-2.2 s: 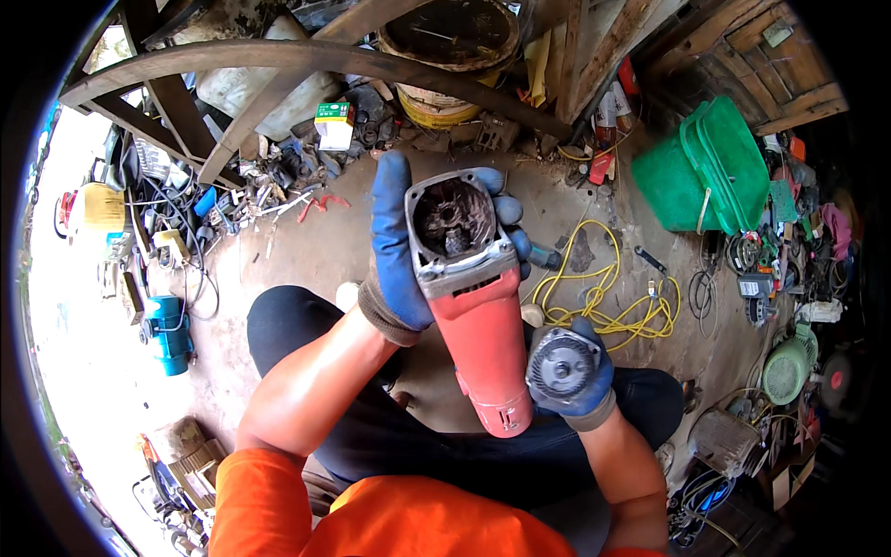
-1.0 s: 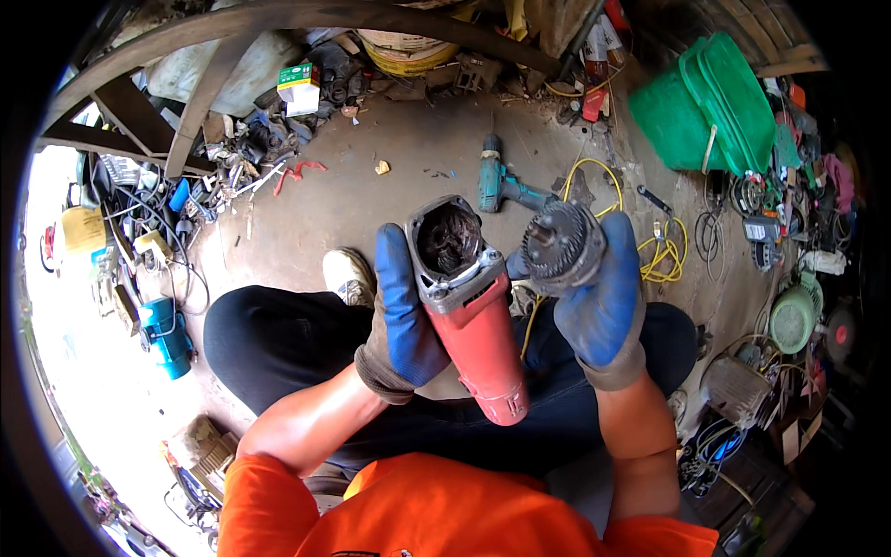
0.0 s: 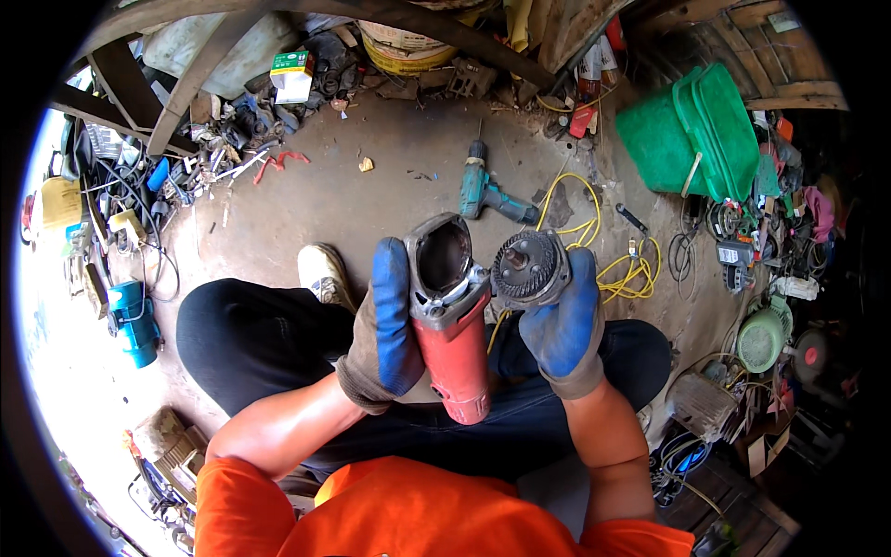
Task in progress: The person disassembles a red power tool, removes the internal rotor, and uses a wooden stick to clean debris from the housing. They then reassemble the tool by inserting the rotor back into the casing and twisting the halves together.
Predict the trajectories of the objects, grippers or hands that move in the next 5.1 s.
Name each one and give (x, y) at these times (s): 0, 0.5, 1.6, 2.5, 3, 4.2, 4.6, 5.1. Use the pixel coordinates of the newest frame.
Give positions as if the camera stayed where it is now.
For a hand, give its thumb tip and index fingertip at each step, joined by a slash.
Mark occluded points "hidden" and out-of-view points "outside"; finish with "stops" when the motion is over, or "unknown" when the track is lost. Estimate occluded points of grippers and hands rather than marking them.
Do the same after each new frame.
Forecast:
metal bevel gear and spindle cover: (529, 269) (530, 274) (550, 315) (535, 286) (533, 289) (530, 295) stops
left hand: (373, 248)/(447, 228) (372, 247)/(447, 228) (359, 235)/(469, 238) (360, 229)/(448, 229) (351, 236)/(444, 230) (362, 232)/(452, 235) (352, 236)/(446, 233) (350, 240)/(448, 236)
right hand: (580, 256)/(522, 243) (585, 261)/(522, 242) (623, 291)/(528, 266) (594, 269)/(524, 247) (594, 272)/(524, 250) (595, 280)/(517, 255) (594, 278)/(518, 255) (588, 281)/(514, 257)

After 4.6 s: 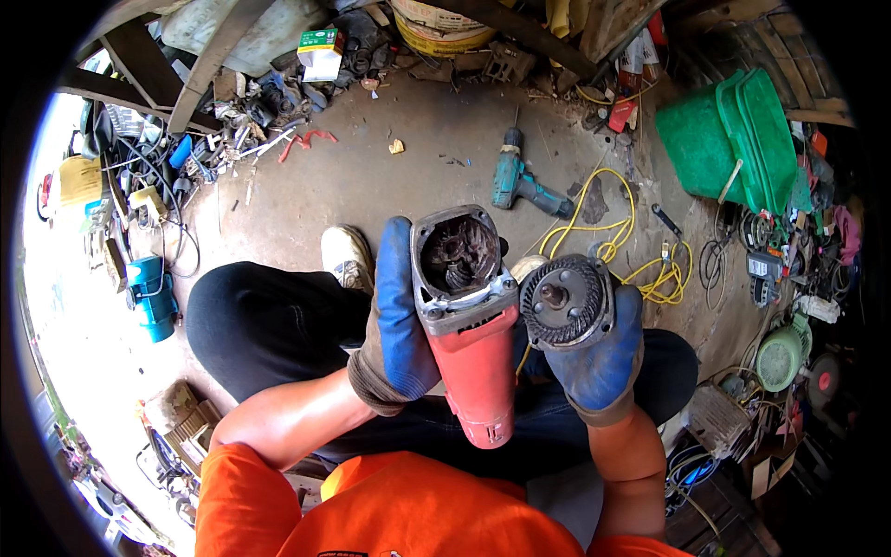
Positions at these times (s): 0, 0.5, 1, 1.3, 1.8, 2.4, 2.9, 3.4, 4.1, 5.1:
metal bevel gear and spindle cover: (565, 302) (565, 304) (566, 304) (567, 314) (566, 321) (564, 315) (563, 315) (560, 311) stops
left hand: (377, 225)/(479, 227) (374, 229)/(481, 231) (373, 233)/(471, 229) (379, 232)/(478, 238) (408, 237)/(479, 244) (474, 292)/(468, 244) (435, 263)/(477, 242) (487, 301)/(465, 253) (458, 273)/(466, 240) (433, 255)/(464, 241)
right hand: (634, 290)/(555, 256) (628, 292)/(551, 258) (632, 295)/(552, 257) (635, 302)/(551, 262) (631, 309)/(546, 267) (625, 304)/(549, 259) (624, 305)/(547, 260) (621, 301)/(547, 258) stops

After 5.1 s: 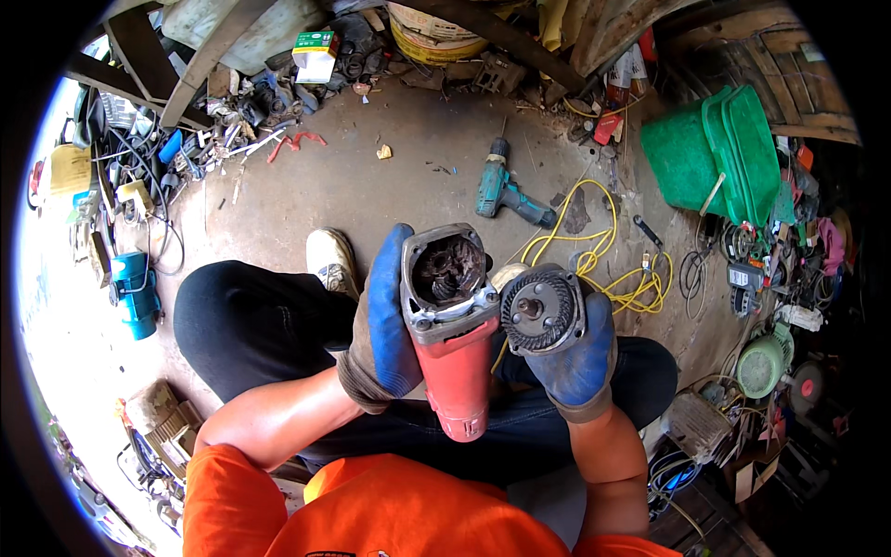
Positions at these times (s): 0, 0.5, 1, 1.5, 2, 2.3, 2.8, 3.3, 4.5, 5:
metal bevel gear and spindle cover: (542, 311) (541, 313) (535, 313) (536, 316) (534, 314) (531, 313) (531, 307) (532, 290) (503, 258) (491, 265)
left hand: (421, 259)/(450, 246) (442, 276)/(453, 247) (462, 296)/(450, 252) (451, 283)/(451, 249) (431, 269)/(451, 243) (412, 253)/(459, 250) (411, 252)/(459, 241) (392, 225)/(473, 240) (387, 230)/(465, 239) (397, 245)/(454, 249)
right hand: (600, 301)/(530, 264) (600, 304)/(526, 266) (597, 303)/(517, 266) (593, 303)/(519, 266) (592, 302)/(517, 266) (588, 305)/(517, 267) (589, 298)/(521, 266) (575, 280)/(526, 262) (513, 245)/(504, 197) (529, 264)/(500, 209)

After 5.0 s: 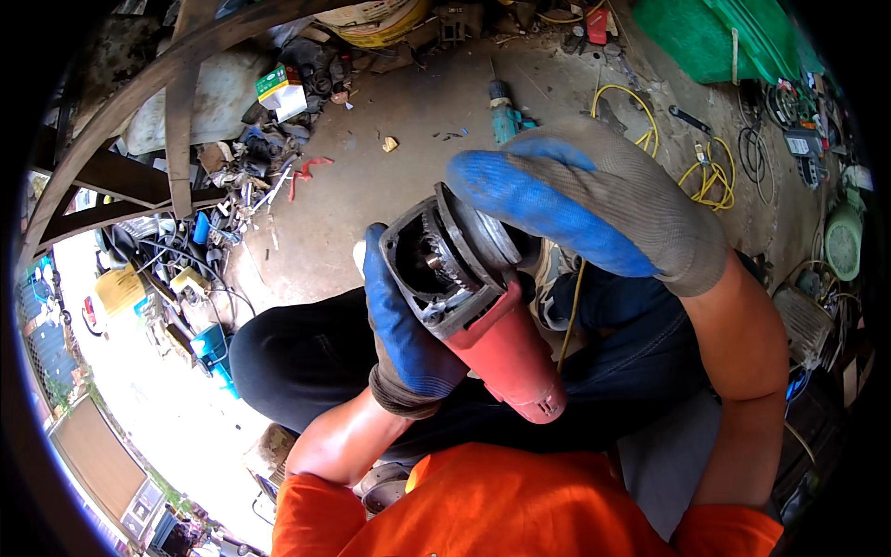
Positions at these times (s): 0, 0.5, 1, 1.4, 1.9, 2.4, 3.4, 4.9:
red angle grinder body with metal gear housing: (482, 320) (482, 320) (486, 314) (496, 310) (497, 313) (499, 312) (503, 310) (486, 301)
metal bevel gear and spindle cover: (475, 234) (476, 232) (478, 226) (481, 210) (466, 223) (469, 234) (477, 233) (470, 230)
left hand: (394, 242)/(460, 222) (392, 240)/(459, 217) (378, 236)/(464, 210) (364, 237)/(474, 193) (356, 245)/(465, 206) (367, 246)/(462, 202) (371, 253)/(467, 205) (387, 231)/(477, 196)
right hand: (529, 214)/(450, 171) (515, 203)/(441, 168) (518, 186)/(446, 163) (519, 176)/(450, 145) (500, 193)/(438, 171) (501, 197)/(449, 181) (497, 205)/(440, 190) (486, 203)/(526, 199)

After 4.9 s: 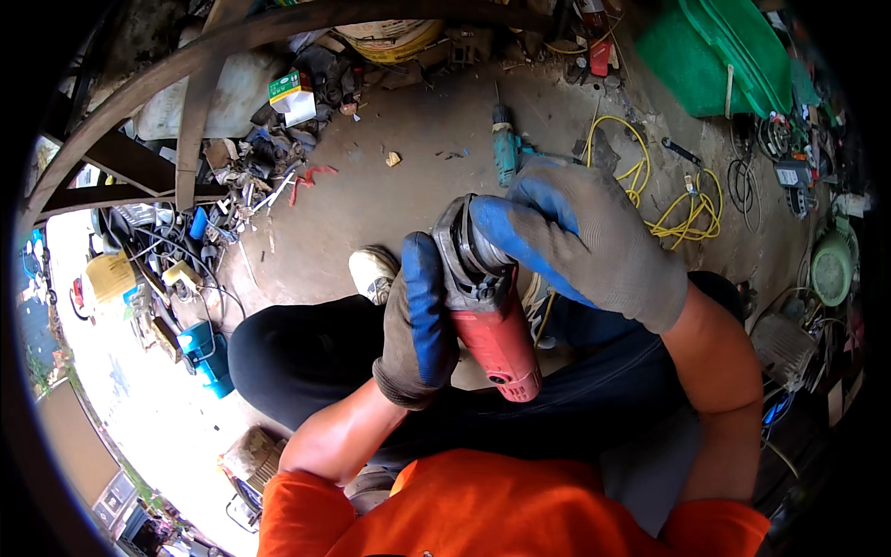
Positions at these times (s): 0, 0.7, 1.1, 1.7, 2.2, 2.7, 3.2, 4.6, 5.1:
red angle grinder body with metal gear housing: (486, 309) (484, 306) (477, 305) (480, 303) (480, 307) (481, 304) (464, 280) (482, 290) (492, 297)
metal bevel gear and spindle cover: (477, 242) (481, 236) (468, 235) (500, 232) (503, 236) (503, 236) (508, 249) (517, 274) (522, 284)
left hand: (400, 238)/(482, 213) (408, 227)/(479, 209) (392, 224)/(467, 200) (384, 224)/(481, 209) (402, 225)/(475, 202) (429, 234)/(480, 211) (496, 304)/(480, 225) (519, 332)/(494, 245) (525, 332)/(497, 248)
right hand: (495, 218)/(528, 218) (494, 210)/(537, 221) (489, 230)/(523, 225) (514, 278)/(518, 190) (535, 269)/(516, 186) (527, 270)/(510, 183) (529, 280)/(501, 194) (532, 270)/(527, 248) (529, 262)/(531, 267)

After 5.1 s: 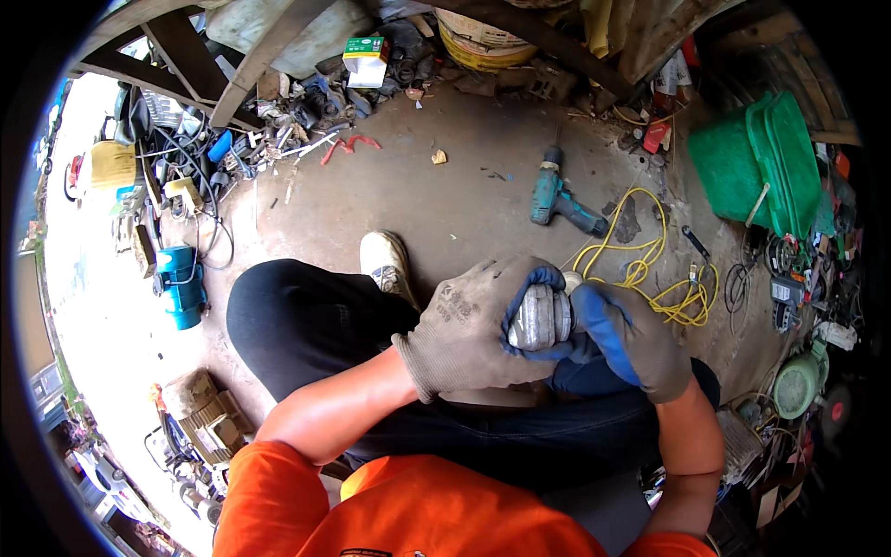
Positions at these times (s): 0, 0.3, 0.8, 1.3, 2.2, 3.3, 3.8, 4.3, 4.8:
red angle grinder body with metal gear housing: (529, 320) (528, 322) (533, 322) (535, 320) (538, 319) (544, 328) (543, 322) (544, 330) (541, 331)
right hand: (576, 299)/(567, 303) (576, 325)/(576, 285) (579, 327)/(575, 289) (579, 317)/(579, 285) (573, 324)/(583, 281) (573, 322)/(584, 290) (578, 330)/(589, 282) (583, 288)/(576, 285) (586, 290)/(575, 284)

